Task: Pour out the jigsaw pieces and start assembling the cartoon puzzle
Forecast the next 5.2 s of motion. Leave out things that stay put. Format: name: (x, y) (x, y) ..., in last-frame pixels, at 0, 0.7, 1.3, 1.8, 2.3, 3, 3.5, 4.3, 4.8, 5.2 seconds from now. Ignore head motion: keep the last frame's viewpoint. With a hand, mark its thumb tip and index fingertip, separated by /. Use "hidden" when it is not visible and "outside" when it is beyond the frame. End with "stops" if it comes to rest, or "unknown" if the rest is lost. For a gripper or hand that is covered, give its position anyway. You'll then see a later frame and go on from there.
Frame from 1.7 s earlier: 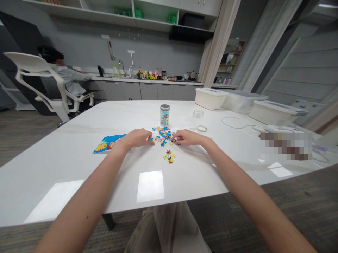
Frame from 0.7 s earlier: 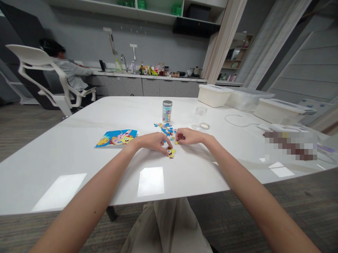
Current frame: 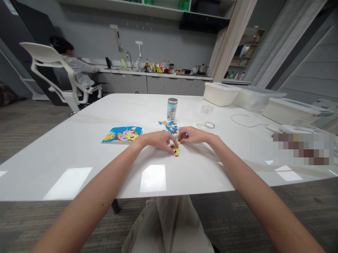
yellow jigsaw piece: (179, 143) (180, 145) (188, 129) (183, 131) (178, 142) (178, 147) (177, 149) (176, 149) (176, 150) hidden
left hand: (175, 155)/(177, 149) (166, 140)/(168, 139) (169, 137)/(171, 137) (169, 138)/(169, 138) (172, 151)/(174, 147) (174, 155)/(176, 150) (172, 154)/(174, 151) (172, 154)/(174, 150) (172, 153)/(174, 150) (171, 152)/(173, 146)
right hand: (182, 142)/(179, 143) (183, 145)/(180, 145) (188, 134)/(190, 134) (183, 136)/(185, 136) (180, 143)/(177, 142) (181, 149)/(181, 147) (178, 151)/(177, 150) (181, 151)/(179, 154) (179, 151)/(177, 153) (183, 131)/(182, 133)

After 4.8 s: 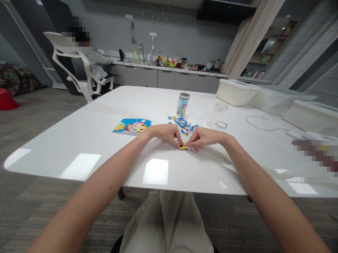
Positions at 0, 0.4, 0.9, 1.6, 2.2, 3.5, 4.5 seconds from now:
left hand: (179, 149)/(182, 146) (179, 148)/(181, 143) (180, 147)/(182, 141) (177, 134)/(178, 131) (176, 132)/(176, 128) (173, 129)/(174, 130) (174, 131)/(175, 130)
right hand: (188, 147)/(185, 150) (193, 128)/(191, 130) (198, 128)/(197, 131) (194, 132)/(193, 133) (194, 134)/(191, 134) (203, 131)/(202, 130) (201, 132)/(198, 129)

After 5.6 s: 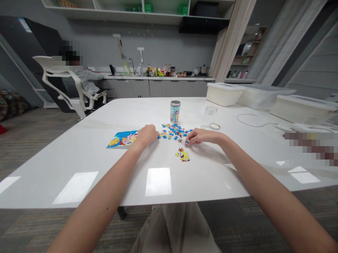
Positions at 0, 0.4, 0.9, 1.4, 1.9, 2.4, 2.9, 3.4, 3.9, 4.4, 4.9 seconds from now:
yellow patterned jigsaw piece: hidden (166, 134) (172, 136) (178, 137) (180, 144) (179, 140) (178, 140) (178, 141) stops
left hand: (154, 133)/(153, 133) (163, 135)/(160, 135) (175, 136)/(166, 135) (179, 137)/(174, 137) (179, 146)/(171, 143) (179, 144)/(174, 143) stops
right hand: (189, 143)/(185, 145) (187, 139)/(181, 135) (185, 138)/(181, 136) (178, 134)/(180, 135) (181, 145)/(181, 146) (179, 140)/(179, 140) (179, 141)/(178, 141) (178, 143)/(178, 142) (180, 144)/(178, 141) stops

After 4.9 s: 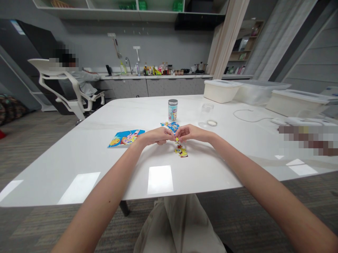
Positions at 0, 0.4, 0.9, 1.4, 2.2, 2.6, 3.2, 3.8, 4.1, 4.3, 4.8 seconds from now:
yellow patterned jigsaw piece: (177, 140) (174, 151) (176, 154) (178, 155) (179, 155) (179, 156) (180, 156) (180, 156) hidden hidden hidden
left hand: (178, 142)/(173, 141) (174, 151)/(172, 150) (175, 155)/(174, 153) (176, 155)/(173, 153) (177, 156)/(179, 154) (177, 156)/(178, 154) (179, 159)/(180, 157) (179, 158)/(179, 156) (176, 152)/(174, 149) (178, 152)/(175, 149) (177, 150)/(174, 147)
right hand: (178, 142)/(175, 139) (180, 146)/(179, 143) (184, 156)/(183, 151) (184, 155)/(184, 151) (184, 153)/(183, 152) (184, 154)/(184, 152) (184, 153)/(185, 151) (184, 153)/(185, 151) (184, 154)/(185, 151) (184, 153)/(185, 151) (183, 150)/(185, 149)

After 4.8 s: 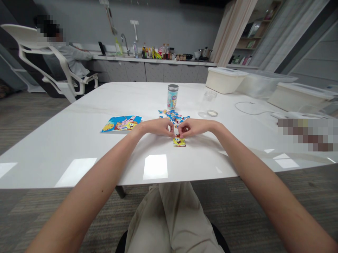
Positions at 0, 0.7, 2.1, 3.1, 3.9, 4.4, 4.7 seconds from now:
left hand: (174, 138)/(171, 136) (175, 140)/(179, 137) (159, 123)/(159, 122) (156, 124)/(152, 122) (164, 123)/(165, 122) (167, 125)/(167, 123) (167, 125)/(167, 124)
right hand: (181, 139)/(183, 138) (181, 136)/(183, 134) (184, 126)/(185, 125) (187, 124)/(185, 124) (186, 126)/(183, 127) (184, 122)/(180, 124) (184, 123)/(180, 124)

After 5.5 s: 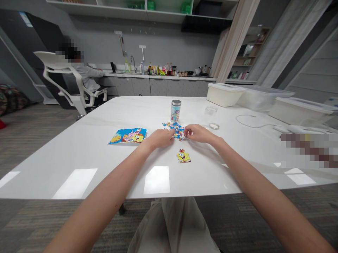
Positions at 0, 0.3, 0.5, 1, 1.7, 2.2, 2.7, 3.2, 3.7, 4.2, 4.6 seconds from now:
left hand: (171, 138)/(172, 135) (171, 137)/(170, 135) (171, 137)/(170, 135) (172, 138)/(172, 135) (173, 139)/(173, 136) (175, 139)/(175, 136) (179, 138)/(176, 135) (179, 138)/(178, 136) (179, 139)/(181, 133) (178, 139)/(178, 137) (179, 139)/(177, 136)
right hand: (189, 136)/(185, 137) (187, 135)/(185, 136) (187, 135)/(185, 135) (184, 139)/(181, 137) (180, 137)/(180, 138) (182, 140)/(180, 136) (181, 139)/(179, 136) (180, 134)/(181, 137) (182, 140)/(181, 136) (181, 139)/(181, 137) (181, 137)/(181, 136)

